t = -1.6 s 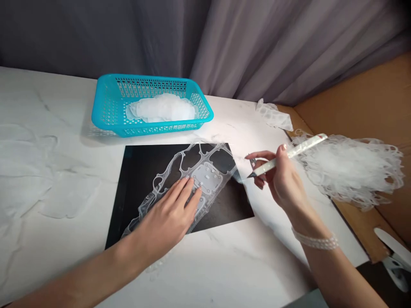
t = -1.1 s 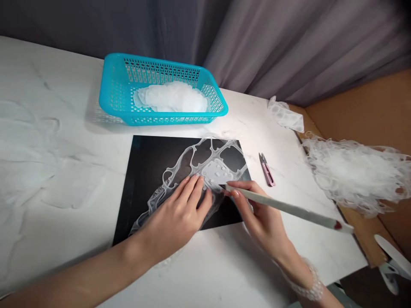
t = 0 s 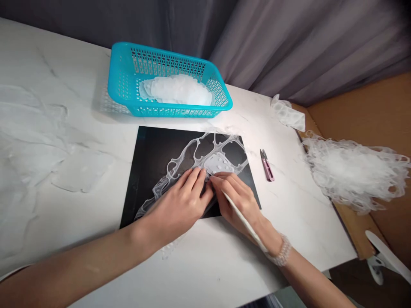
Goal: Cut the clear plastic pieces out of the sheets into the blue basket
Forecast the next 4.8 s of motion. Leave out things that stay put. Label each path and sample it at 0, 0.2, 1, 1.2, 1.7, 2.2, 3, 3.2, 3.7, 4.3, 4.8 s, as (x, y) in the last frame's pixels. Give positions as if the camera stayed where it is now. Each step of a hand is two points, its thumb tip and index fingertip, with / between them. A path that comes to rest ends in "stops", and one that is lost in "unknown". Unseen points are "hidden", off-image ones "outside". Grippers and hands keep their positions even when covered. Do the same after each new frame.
white-handled craft knife: (243, 219) (239, 219) (296, 163) (366, 170) (346, 158) (302, 148) (314, 174) (309, 176) (307, 168) (354, 141) (270, 78)
clear plastic sheet with cut-outs: (191, 171) (189, 169) (192, 170) (188, 178) (198, 231) (198, 231) (198, 231) (198, 231) (198, 231) (185, 213) (179, 217)
clear plastic piece: (218, 164) (218, 164) (236, 163) (293, 153) (254, 160) (234, 153) (214, 176) (216, 180) (214, 179) (254, 155) (227, 134)
left hand: (199, 195)/(207, 182) (201, 197)/(209, 180) (206, 196)/(212, 177) (198, 193)/(207, 180) (231, 171)/(239, 163) (219, 161)/(225, 176) (214, 170)/(216, 136) (218, 176)/(219, 134) (213, 175)/(216, 130) (210, 160)/(209, 150) (209, 159)/(204, 163)
right hand: (219, 189)/(207, 183) (219, 185)/(207, 177) (262, 155)/(255, 151) (333, 149)/(329, 151) (323, 141)/(304, 138) (285, 135)/(269, 128) (273, 192)/(257, 199) (273, 195)/(258, 205) (280, 178)/(263, 186) (306, 144)/(291, 144) (237, 82)/(228, 89)

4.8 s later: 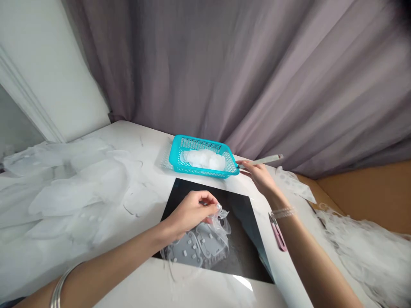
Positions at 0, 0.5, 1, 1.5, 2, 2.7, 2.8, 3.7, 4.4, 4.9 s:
white-handled craft knife: (262, 161) (206, 147) (222, 132) (287, 160) (277, 164) (268, 168) (271, 168) (256, 176) (247, 179) (249, 177)
clear plastic sheet with cut-outs: (200, 240) (208, 231) stops
clear plastic piece: (236, 192) (214, 172) (195, 155) (231, 191) (232, 206) (232, 217) (230, 219) (221, 200) (219, 196) (217, 194)
left hand: (222, 206)/(218, 209) (261, 243)/(264, 242) (188, 150)/(192, 146) (229, 182)/(240, 182) (233, 188)/(228, 181) (228, 200)/(223, 177) (225, 199)/(219, 177) (224, 186)/(214, 168) (224, 184)/(213, 167) (214, 176)/(211, 166)
right hand: (241, 160)/(237, 162) (207, 159)/(210, 156) (206, 147)/(209, 151) (251, 181)/(249, 186) (250, 185)/(243, 194) (240, 200)/(240, 200) (239, 202)/(239, 200) (234, 211)/(237, 216) (222, 214)/(218, 206) (222, 206)/(217, 200)

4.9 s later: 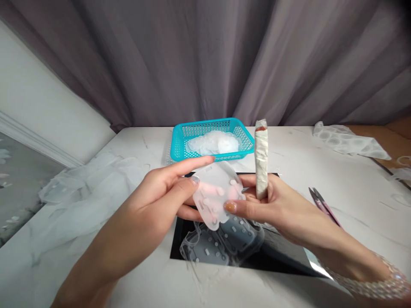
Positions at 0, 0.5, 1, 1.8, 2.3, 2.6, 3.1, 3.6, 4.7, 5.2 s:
white-handled craft knife: (261, 160) (263, 159) (260, 158) (266, 143) (271, 138) (305, 137) (269, 183) (312, 140) (341, 261) (317, 261)
clear plastic sheet with cut-outs: (222, 241) (222, 241) (222, 241) (222, 241) (222, 241) (222, 241) (237, 231) (228, 220) (248, 211) (251, 212)
clear plastic piece: (217, 194) (216, 194) (213, 189) (207, 175) (199, 157) (204, 142) hidden hidden hidden hidden
clear plastic piece: (239, 234) (239, 234) (239, 234) (239, 234) (239, 234) (239, 234) (239, 234) (237, 225) (266, 221) (266, 221)
clear plastic piece: (205, 249) (205, 249) (205, 249) (205, 249) (205, 249) (205, 249) (205, 249) (207, 234) hidden hidden
left hand: (204, 173)/(206, 157) (209, 189)/(206, 149) (202, 181)/(209, 149) (196, 172)/(200, 148) (194, 158)/(193, 141) (200, 139)/(198, 126) (222, 195)/(225, 184) (217, 173)/(220, 174) (266, 268)/(266, 234) (262, 269)/(263, 239)
right hand: (224, 213)/(221, 200) (223, 211)/(218, 199) (224, 193)/(231, 202) (240, 161)/(235, 171) (245, 158)/(240, 167) (273, 160)/(263, 168) (277, 200)/(275, 198) (306, 155)/(297, 158) (284, 237)/(276, 228) (272, 237)/(263, 232)

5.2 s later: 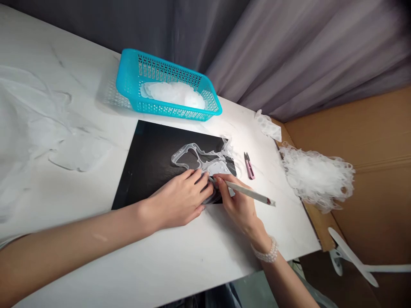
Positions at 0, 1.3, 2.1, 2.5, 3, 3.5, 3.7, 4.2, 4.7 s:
white-handled craft knife: (244, 190) (260, 188) (294, 170) (278, 170) (283, 181) (290, 192) (288, 193) (280, 192) (276, 192)
clear plastic sheet with cut-outs: (207, 163) (201, 165) (189, 171) stops
clear plastic piece: (217, 169) (223, 171) (238, 175) (231, 170) (222, 177) (215, 174) (215, 174) (211, 172) (210, 172)
left hand: (206, 203)/(210, 184) (201, 204)/(211, 182) (192, 165)/(209, 156) (210, 164)/(215, 175) (210, 153)/(209, 167) (203, 168)/(206, 143) (201, 164)/(205, 143) (197, 160)/(204, 141) (200, 160)/(205, 138)
right hand: (219, 180)/(213, 178) (240, 176)/(231, 169) (280, 162)/(259, 160) (267, 159)/(249, 156) (273, 169)/(253, 177) (272, 185)/(257, 211) (269, 187)/(254, 213) (265, 188)/(247, 214) (260, 189)/(244, 212)

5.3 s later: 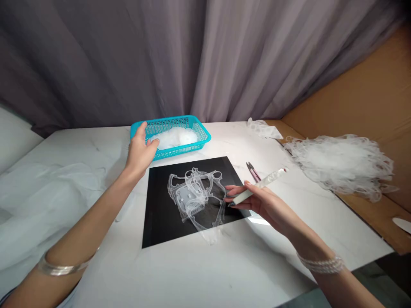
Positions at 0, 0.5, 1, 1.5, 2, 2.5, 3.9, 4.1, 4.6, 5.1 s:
white-handled craft knife: (259, 186) (252, 181) (275, 173) (213, 202) (231, 223) (267, 200) (234, 143) (248, 162) (247, 200) (245, 210)
clear plastic sheet with cut-outs: (199, 197) (198, 189) (210, 190) (204, 188) (202, 191) (209, 192) (190, 189) (191, 189) (189, 188) (189, 187)
clear plastic piece: (188, 198) (189, 199) (178, 201) (178, 201) (178, 201) (178, 201) (219, 189) (219, 190) (218, 185) (218, 185)
left hand: (162, 139)/(150, 120) (182, 217)/(194, 204) (192, 234)/(197, 208) (182, 238)/(185, 209) (188, 245)/(196, 219) (169, 203)/(184, 198) (222, 210)/(223, 215) (227, 224)/(224, 206) (213, 216)/(216, 199) (212, 216)/(215, 200)
right hand: (241, 183)/(229, 198) (232, 179)/(221, 194) (253, 162)/(237, 169) (187, 201)/(183, 203) (206, 215)/(196, 215) (245, 185)/(236, 183) (218, 142)/(215, 152) (228, 162)/(222, 166) (222, 198)/(214, 199) (222, 202)/(214, 202)

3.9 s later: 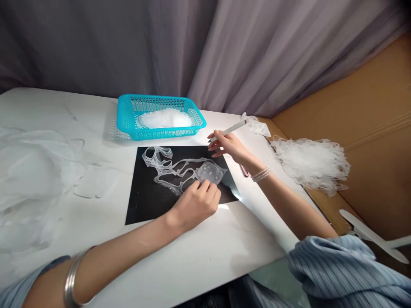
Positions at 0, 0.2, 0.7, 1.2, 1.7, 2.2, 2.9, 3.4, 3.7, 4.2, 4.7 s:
white-handled craft knife: (229, 131) (240, 150) (234, 184) (231, 193) (232, 201) (236, 197) (270, 146) (263, 153) (239, 149) (243, 153) (252, 156)
clear plastic sheet with cut-outs: (180, 171) (182, 171) (179, 170) (179, 169) (178, 170) (181, 167) (183, 168) (202, 181) stops
clear plastic piece: (209, 173) (209, 174) (208, 170) (208, 170) (208, 170) (208, 170) (233, 156) (234, 161) (207, 162) (208, 164) (206, 171)
left hand: (210, 193)/(210, 197) (213, 205)/(212, 189) (200, 198)/(204, 183) (199, 198)/(203, 184) (199, 198)/(203, 187) (199, 201)/(205, 188) (200, 204)/(208, 186) (202, 183)/(208, 176) (198, 162)/(198, 183) (197, 162)/(203, 175) (196, 165)/(192, 149)
right hand: (213, 128)/(208, 137) (221, 148)/(214, 152) (212, 181)/(204, 182) (211, 185)/(203, 185) (211, 187)/(202, 183) (212, 186)/(203, 182) (250, 148)/(248, 145) (253, 148)/(247, 147) (228, 145)/(223, 144) (235, 147)/(221, 148) (246, 149)/(235, 175)

